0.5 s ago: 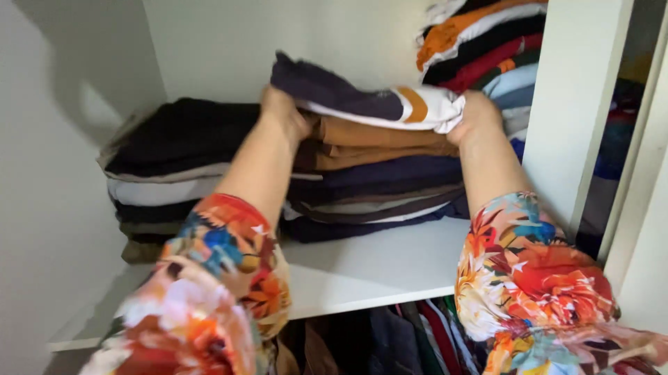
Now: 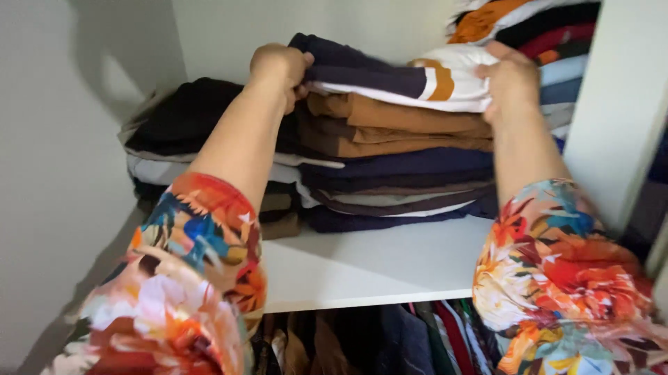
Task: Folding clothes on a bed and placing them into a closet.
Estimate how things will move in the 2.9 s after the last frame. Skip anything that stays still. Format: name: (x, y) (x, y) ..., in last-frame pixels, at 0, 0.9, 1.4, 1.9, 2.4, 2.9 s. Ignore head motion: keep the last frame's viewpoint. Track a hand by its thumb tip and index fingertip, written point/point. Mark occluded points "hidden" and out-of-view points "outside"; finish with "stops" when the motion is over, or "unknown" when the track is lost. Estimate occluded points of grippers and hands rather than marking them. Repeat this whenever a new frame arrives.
left hand: (310, 60)/(304, 68) (366, 62)/(359, 75) (357, 52)/(339, 54) (391, 111)/(378, 73) (384, 117)/(373, 76) (342, 140)/(329, 88)
right hand: (475, 67)/(483, 46) (402, 68)/(410, 76) (410, 76)/(425, 79) (400, 75)/(407, 73) (445, 75)/(453, 78) (383, 97)/(390, 76)

